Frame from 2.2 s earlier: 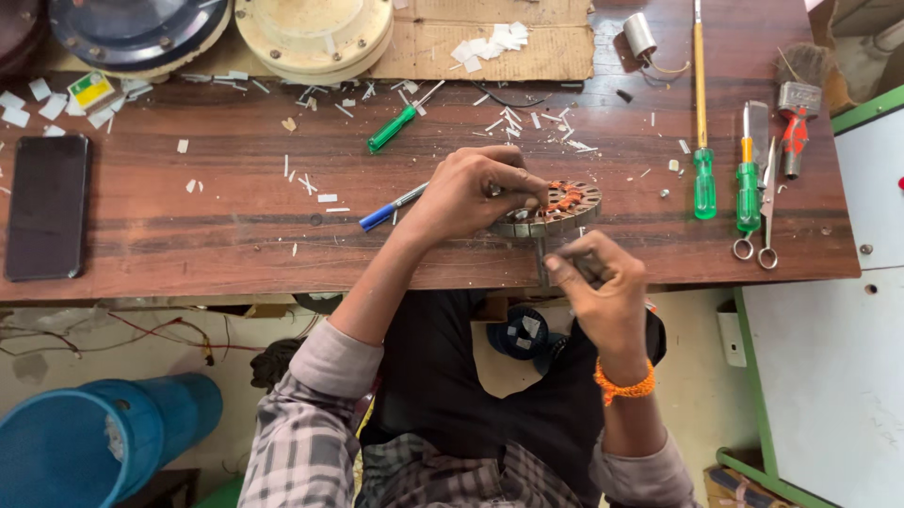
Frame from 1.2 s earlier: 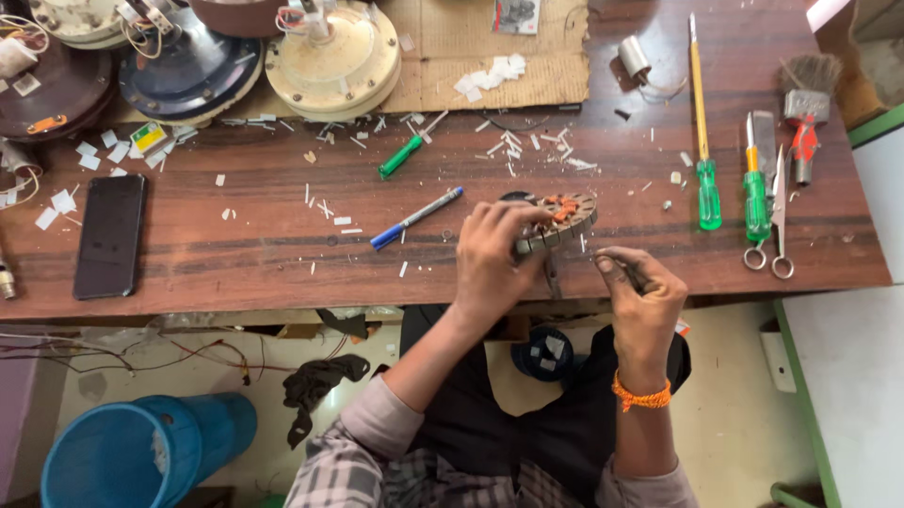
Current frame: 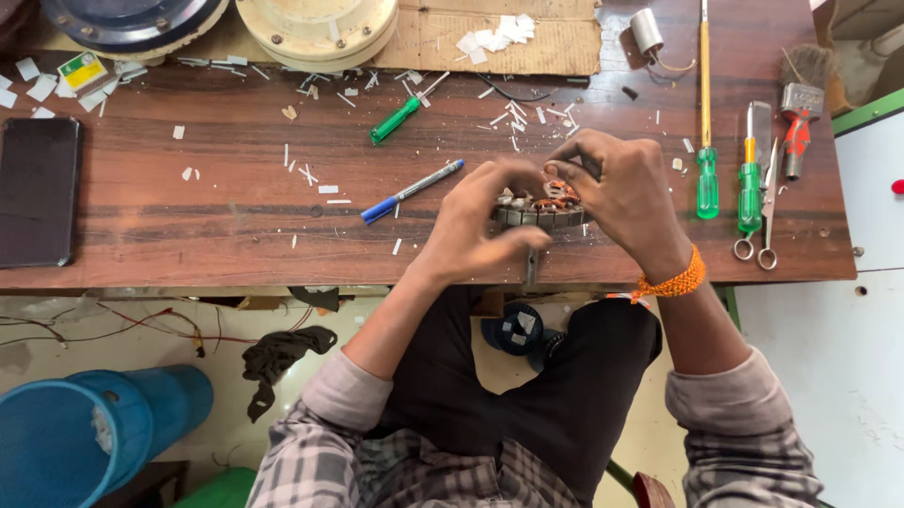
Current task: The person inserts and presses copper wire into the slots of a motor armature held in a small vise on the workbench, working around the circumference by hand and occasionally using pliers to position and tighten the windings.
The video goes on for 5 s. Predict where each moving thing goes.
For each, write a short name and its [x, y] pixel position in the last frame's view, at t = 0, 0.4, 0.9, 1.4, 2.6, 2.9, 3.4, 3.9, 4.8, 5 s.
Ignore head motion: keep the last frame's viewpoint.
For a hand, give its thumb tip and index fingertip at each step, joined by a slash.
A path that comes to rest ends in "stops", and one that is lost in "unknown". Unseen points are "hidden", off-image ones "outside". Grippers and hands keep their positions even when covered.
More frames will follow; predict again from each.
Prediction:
round slotted motor armature with shaft: [541, 209] [545, 211] [551, 208] [549, 207] [541, 202] [539, 200] [528, 198] [526, 197] [521, 204] [513, 199]
thin copper winding wire: [548, 175] [554, 179] [547, 235] [567, 230] [544, 171] [542, 164] [531, 202] [518, 218] [530, 240] [525, 234]
left hand: [545, 222]/[536, 177] [558, 187]/[567, 175] [541, 201]/[557, 186] [544, 236]/[544, 188] [542, 222]/[545, 186] [544, 178]/[536, 149] [518, 186]/[528, 169] [513, 191]/[526, 175] [525, 242]/[517, 183] [517, 211]/[508, 179]
right hand: [550, 165]/[556, 161] [564, 172]/[573, 169] [550, 245]/[557, 249] [571, 233]/[577, 235] [549, 168]/[556, 161] [541, 163]/[558, 156] [547, 209]/[554, 191] [520, 237]/[522, 233] [539, 242]/[546, 245] [537, 237]/[541, 239]

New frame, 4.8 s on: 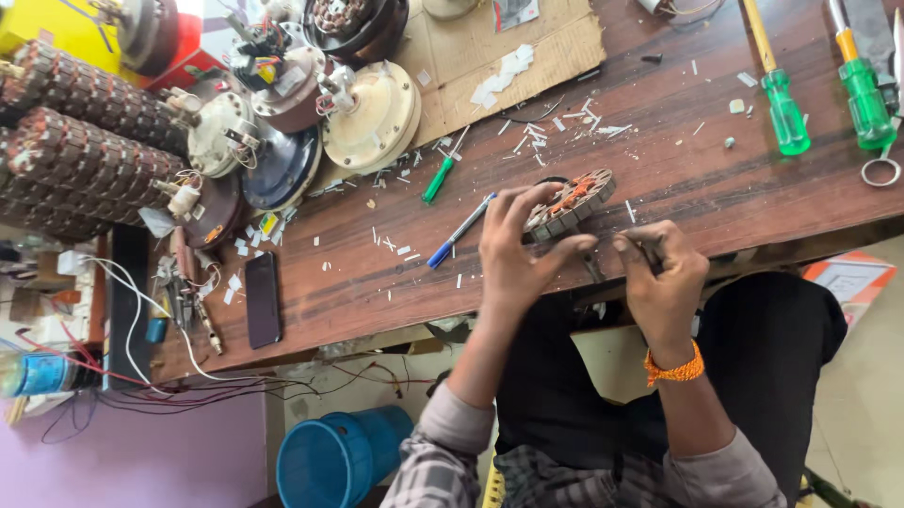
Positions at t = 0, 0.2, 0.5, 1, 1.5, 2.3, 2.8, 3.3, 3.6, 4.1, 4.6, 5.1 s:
round slotted motor armature with shaft: [568, 209] [564, 205] [550, 203] [528, 205] [543, 211] [551, 215] [567, 210] [569, 210] [568, 210] [567, 211] [571, 208] [582, 207]
thin copper winding wire: [607, 236] [604, 231] [593, 221] [571, 219] [590, 231] [582, 274] [620, 232] [623, 241] [632, 247] [636, 243] [606, 236] [619, 232]
left hand: [587, 242]/[555, 191] [575, 215]/[549, 190] [553, 219]/[536, 198] [525, 226]/[510, 201] [538, 230]/[529, 203] [550, 238]/[536, 211] [563, 232]/[554, 201] [568, 230]/[560, 202] [564, 232]/[556, 205] [566, 231]/[556, 205] [572, 227]/[562, 199] [583, 224]/[572, 197]
right hand: [618, 235]/[627, 236] [617, 230]/[624, 231] [605, 225]/[610, 223] [588, 225]/[591, 213] [611, 236]/[605, 238] [607, 293]/[602, 283] [650, 246]/[635, 242] [665, 247]/[642, 249] [678, 255]/[653, 255] [672, 257]/[654, 253] [641, 263]/[621, 245] [636, 248]/[634, 225]

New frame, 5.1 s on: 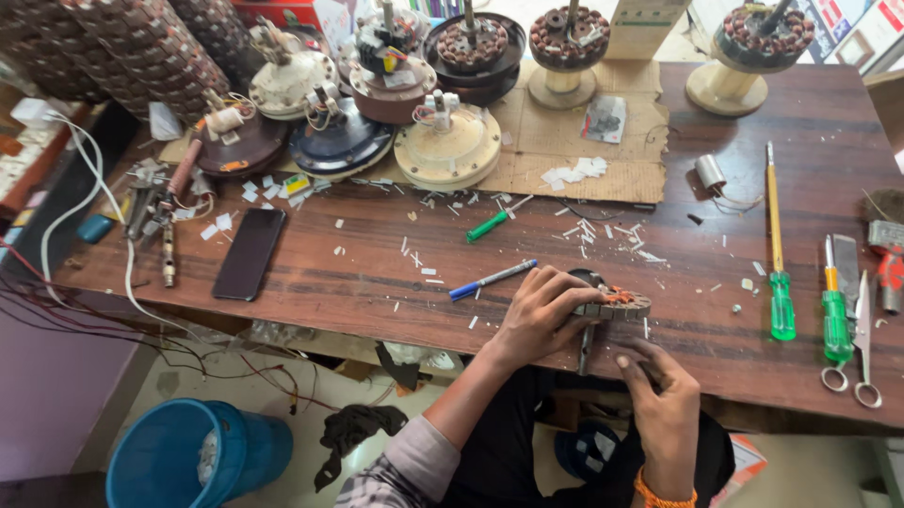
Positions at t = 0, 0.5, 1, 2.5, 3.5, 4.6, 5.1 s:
round slotted motor armature with shaft: [602, 305] [607, 304] [605, 304] [619, 310] [625, 304] [620, 301] [613, 317]
thin copper winding wire: [612, 339] [624, 338] [634, 336] [651, 348] [629, 267] [610, 235] [620, 337]
left hand: [594, 320]/[600, 294] [597, 318]/[605, 290] [595, 319]/[605, 291] [606, 327]/[615, 302] [610, 330]/[621, 299] [629, 282]/[626, 262] [592, 303]/[608, 289]
right hand: [622, 358]/[625, 338] [636, 359]/[633, 350] [660, 353]/[654, 344] [674, 362]/[671, 356] [651, 275]/[635, 263] [624, 239]/[618, 222] [632, 353]/[627, 351]

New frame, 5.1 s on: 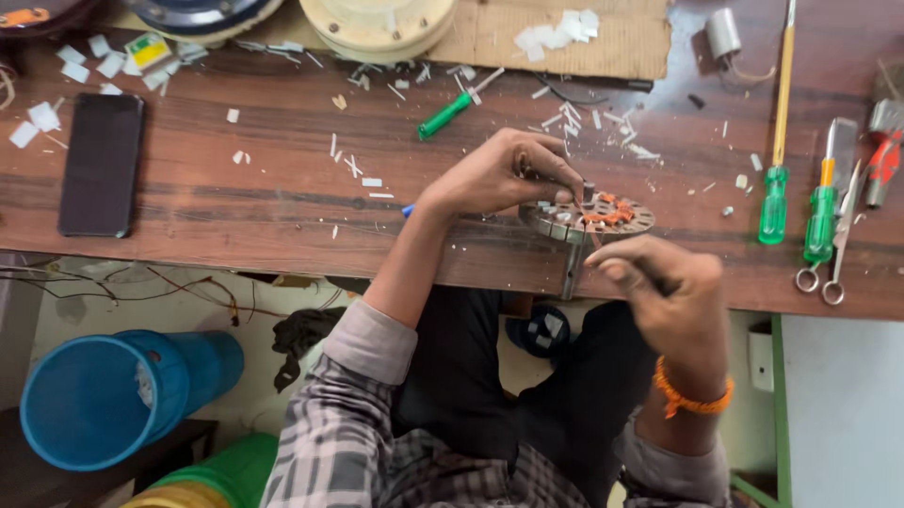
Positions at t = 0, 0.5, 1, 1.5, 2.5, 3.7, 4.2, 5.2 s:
thin copper winding wire: [593, 243] [578, 272] [571, 276] [557, 246] [563, 224] [604, 229] [605, 256] [617, 236]
left hand: [563, 204]/[582, 185] [577, 212]/[595, 199] [577, 219]/[594, 207] [550, 214]/[572, 201] [558, 246]/[572, 194] [575, 227]/[582, 197] [590, 238]/[608, 200] [586, 246]/[594, 209]
right hand: [607, 261]/[601, 259] [573, 308]/[569, 304] [564, 312]/[557, 306] [559, 258]/[574, 250] [564, 233]/[568, 229] [603, 239]/[583, 240] [615, 278]/[615, 263] [632, 245]/[636, 237]

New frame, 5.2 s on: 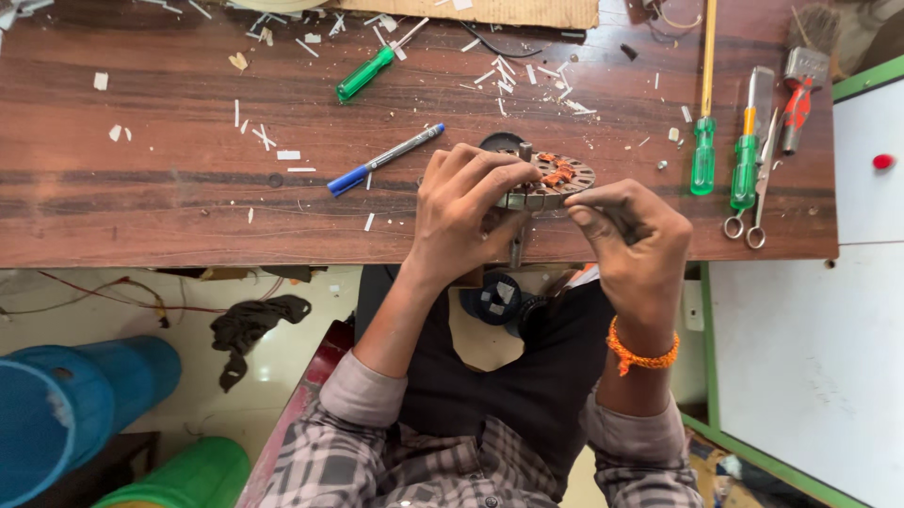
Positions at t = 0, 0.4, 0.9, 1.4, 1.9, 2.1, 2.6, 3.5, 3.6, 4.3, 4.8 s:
round slotted motor armature with shaft: [537, 182] [547, 183] [542, 173] [537, 178] [529, 179] [536, 182] [529, 175] [530, 166] [525, 167] stops
thin copper winding wire: [558, 198] [559, 135] [554, 127] [535, 188] [542, 213] [554, 204] [556, 180] [532, 126] [532, 146] [518, 198] [545, 184]
left hand: [528, 211]/[532, 171] [536, 214]/[548, 171] [555, 153]/[561, 140] [527, 173]/[542, 153] [519, 223]/[530, 162] [545, 219]/[546, 165] [525, 203]/[532, 167] [540, 146]/[548, 132] [523, 154]/[534, 138] [514, 160]/[530, 145] [524, 212]/[529, 149]
right hand: [573, 205]/[576, 197] [566, 124]/[572, 122] [561, 116]/[576, 111] [543, 200]/[556, 191] [559, 227]/[559, 222] [564, 214]/[570, 211] [570, 191]/[577, 180] [535, 123]/[553, 109] [544, 139]/[561, 129] [522, 218]/[525, 213] [551, 192]/[555, 190]

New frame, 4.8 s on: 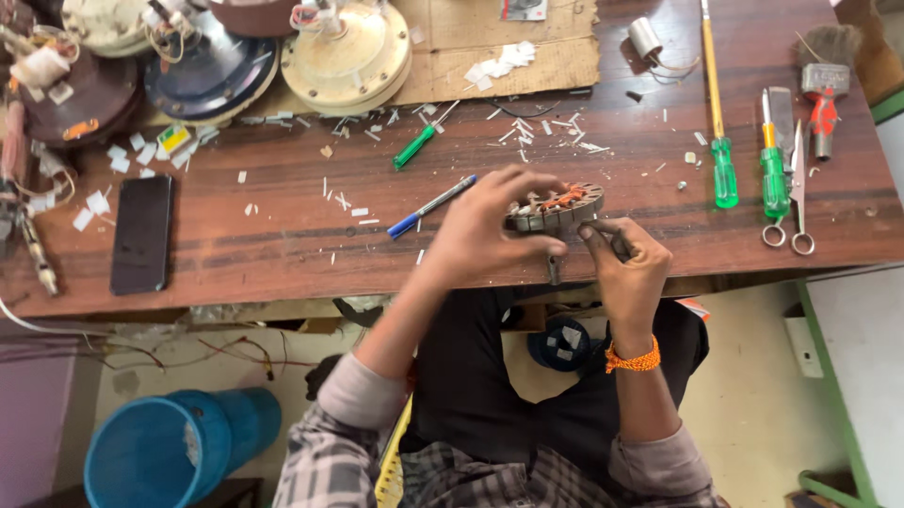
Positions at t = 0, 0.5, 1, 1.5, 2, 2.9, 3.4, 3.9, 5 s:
thin copper winding wire: [579, 222] [573, 210] [556, 178] [555, 206] [546, 237] [582, 230] [558, 214] [553, 189] [534, 245]
left hand: [556, 245]/[553, 192] [554, 227]/[548, 199] [564, 225]/[550, 191] [544, 206]/[554, 192] [524, 202]/[542, 184] [544, 230]/[546, 200] [539, 234]/[546, 204] [547, 240]/[552, 205] [532, 221]/[544, 208]
right hand: [586, 228]/[589, 226] [586, 221]/[586, 213] [559, 170]/[563, 158] [566, 216]/[571, 201] [547, 247]/[552, 247] [591, 236]/[596, 226] [568, 220]/[575, 207] [560, 182]/[569, 177] [534, 261]/[540, 258]

